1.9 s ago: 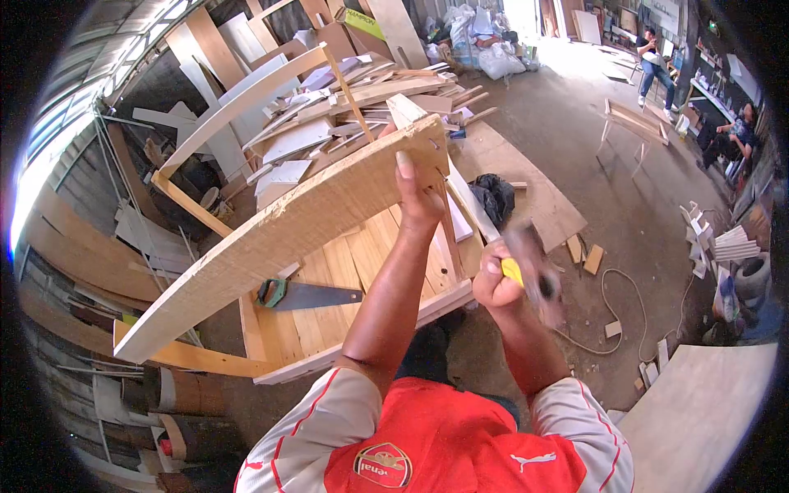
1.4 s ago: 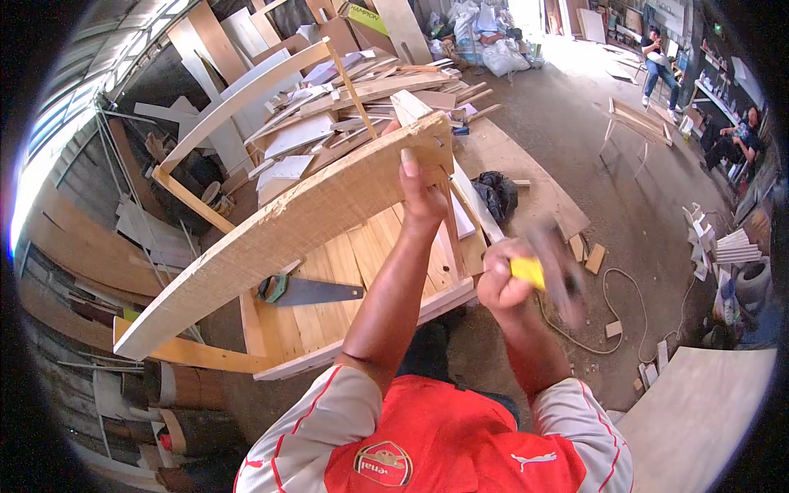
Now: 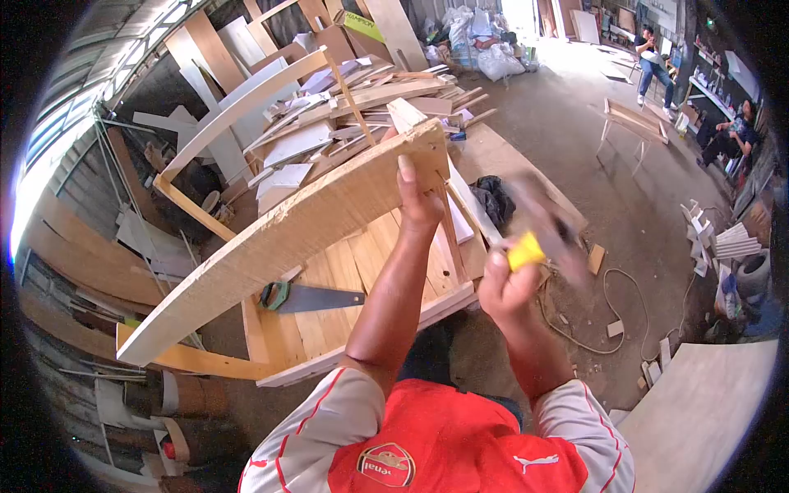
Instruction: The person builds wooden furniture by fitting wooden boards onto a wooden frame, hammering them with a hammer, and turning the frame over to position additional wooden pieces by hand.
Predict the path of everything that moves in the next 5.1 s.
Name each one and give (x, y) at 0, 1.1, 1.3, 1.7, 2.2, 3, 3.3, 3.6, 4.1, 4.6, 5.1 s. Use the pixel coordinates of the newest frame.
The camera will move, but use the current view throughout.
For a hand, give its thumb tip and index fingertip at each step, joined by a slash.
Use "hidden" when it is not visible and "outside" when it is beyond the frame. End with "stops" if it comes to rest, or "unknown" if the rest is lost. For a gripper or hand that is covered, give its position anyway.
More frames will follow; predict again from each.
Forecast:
ball-peen hammer with yellow handle: (534, 245) (526, 253) (484, 230) (573, 310) (515, 265) (503, 338) (463, 323) (459, 291) (473, 272) (450, 255) (447, 248)
left hand: (394, 163)/(404, 127) (405, 167)/(399, 120) (405, 169)/(401, 124) (404, 170)/(398, 123) (394, 169)/(408, 128) (451, 134)/(429, 78) (454, 144)/(435, 126) (458, 130)/(460, 144) (432, 71)/(441, 131) (407, 50)/(440, 118) (441, 43)/(421, 114)
right hand: (494, 248)/(502, 241) (492, 256)/(501, 252) (469, 237)/(477, 231) (518, 283)/(518, 275) (494, 280)/(496, 272) (486, 377)/(501, 362) (449, 375)/(463, 361) (428, 334)/(434, 325) (435, 313)/(441, 294) (415, 292)/(435, 271) (409, 279)/(429, 261)

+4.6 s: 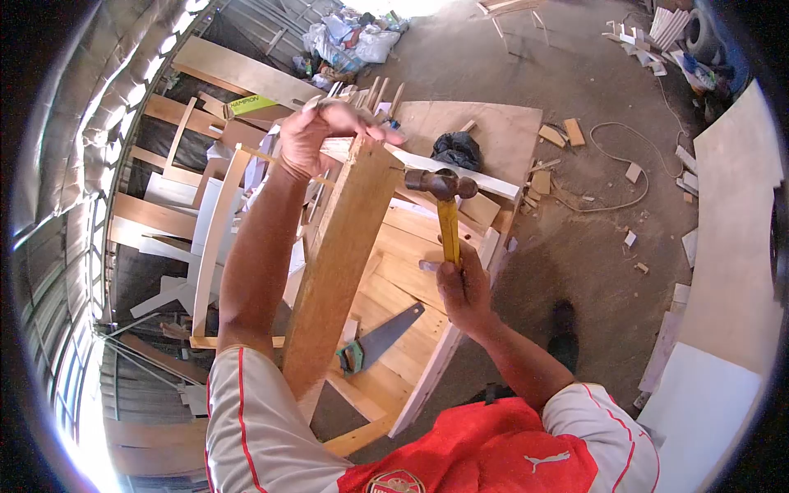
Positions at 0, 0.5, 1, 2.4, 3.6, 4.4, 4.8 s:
ball-peen hammer with yellow handle: (448, 218) (442, 215) (438, 212) (469, 211) (508, 233) (441, 204) (429, 201)
left hand: (300, 108)/(359, 134) (317, 83)/(345, 141) (331, 84)/(341, 128) (325, 81)/(330, 127) (327, 79)/(339, 123) (319, 75)/(332, 120) (320, 73)/(334, 118)
right hand: (444, 264)/(447, 238) (433, 259)/(437, 235) (432, 253)/(436, 230) (451, 248)/(458, 225) (454, 254)/(468, 224) (435, 242)/(445, 213) (429, 241)/(436, 212)

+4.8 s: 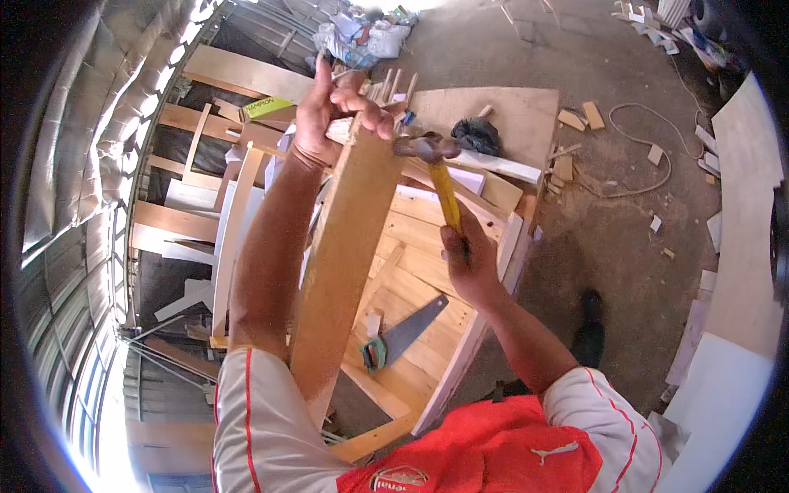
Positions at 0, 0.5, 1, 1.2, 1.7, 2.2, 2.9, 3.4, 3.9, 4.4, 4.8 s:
ball-peen hammer with yellow handle: (443, 185) (448, 189) (463, 186) (485, 181) (489, 180) (474, 154) (429, 193) (420, 362) (360, 425) (340, 481) outside
left hand: (316, 57)/(334, 101) (315, 61)/(333, 105) (314, 58)/(338, 99) (316, 67)/(345, 96) (319, 71)/(359, 86) (290, 166)/(292, 139) (297, 350)/(282, 350) (306, 481)/(272, 486) outside/(271, 488) outside/(259, 477) outside/(263, 486)
right hand: (445, 227)/(452, 196) (452, 231)/(459, 199) (461, 232)/(469, 200) (468, 229)/(479, 193) (474, 218)/(479, 191) (476, 193)/(473, 174) (450, 242)/(443, 210) (449, 387)/(433, 361) (386, 446)/(378, 427) outside/(349, 481) outside

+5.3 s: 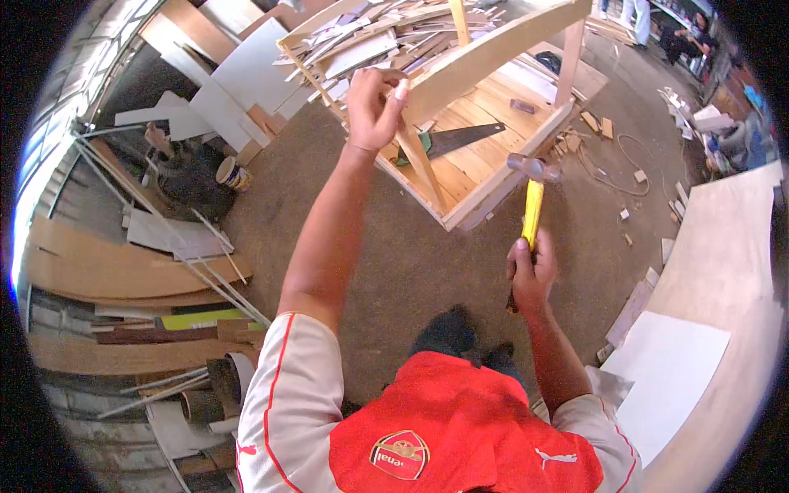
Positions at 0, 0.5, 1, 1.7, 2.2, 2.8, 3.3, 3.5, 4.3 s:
ball-peen hammer with yellow handle: (533, 205) (462, 196) (462, 188) (433, 180) (447, 171) (458, 159) (443, 161) (455, 172) (435, 158)
left hand: (404, 86)/(398, 81) (383, 86)/(389, 82) (342, 78)/(403, 92) (320, 82)/(403, 100) (347, 73)/(410, 95) (405, 86)/(403, 75) (338, 67)/(428, 89) (326, 68)/(420, 73) (323, 66)/(412, 69)
right hand: (523, 241)/(523, 223) (444, 222)/(448, 206) (438, 213)/(443, 196) (409, 197)/(421, 185) (427, 194)/(433, 181) (441, 186)/(448, 175) (422, 191)/(429, 177) (430, 193)/(438, 178) (419, 190)/(440, 177)

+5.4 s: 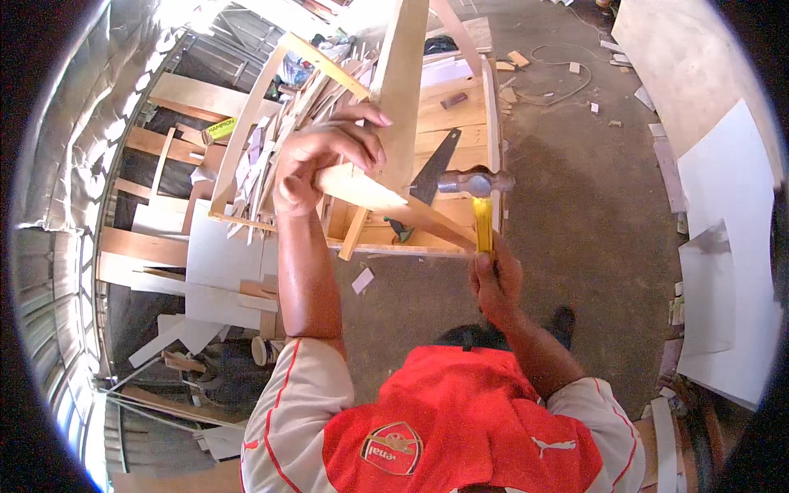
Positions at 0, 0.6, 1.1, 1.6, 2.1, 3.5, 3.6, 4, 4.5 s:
ball-peen hammer with yellow handle: (482, 214) (502, 220) (483, 219) (501, 219) (482, 221) (557, 224) (487, 222) (458, 218) (571, 226)
left hand: (271, 200)/(367, 167) (377, 180)/(328, 151) (286, 221)/(341, 192) (289, 230)/(332, 214) (300, 228)/(321, 199) (318, 227)/(321, 189) (312, 231)/(316, 194) (313, 225)/(318, 190) (319, 219)/(322, 185)
right hand: (482, 253)/(477, 231) (486, 255)/(491, 229) (479, 257)/(481, 234) (492, 254)/(496, 232) (473, 256)/(479, 230) (522, 240)/(516, 216) (492, 254)/(495, 217) (465, 246)/(468, 224) (541, 248)/(538, 214)

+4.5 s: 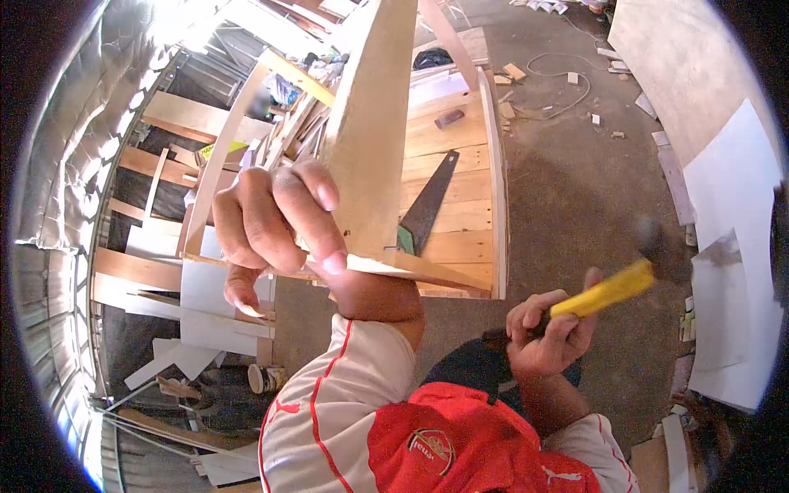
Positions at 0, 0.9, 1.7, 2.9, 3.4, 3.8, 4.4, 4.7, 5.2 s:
ball-peen hammer with yellow handle: (610, 287) (453, 270) (472, 259) (529, 266) (543, 300) (521, 311) (573, 229) (580, 172) (530, 83)
left hand: (254, 314)/(262, 254) (252, 310)/(262, 251) (251, 302)/(266, 254) (242, 308)/(259, 258) (386, 251)/(364, 219) (436, 272)/(434, 265) (559, 265)/(574, 258) (609, 184)/(610, 193) (542, 73)/(552, 90)
right hand: (572, 319)/(567, 269) (458, 322)/(479, 269) (482, 295)/(481, 269) (511, 302)/(512, 266) (508, 347)/(527, 303) (487, 353)/(502, 317) (587, 283)/(585, 255) (620, 232)/(612, 191) (565, 102)/(562, 99)

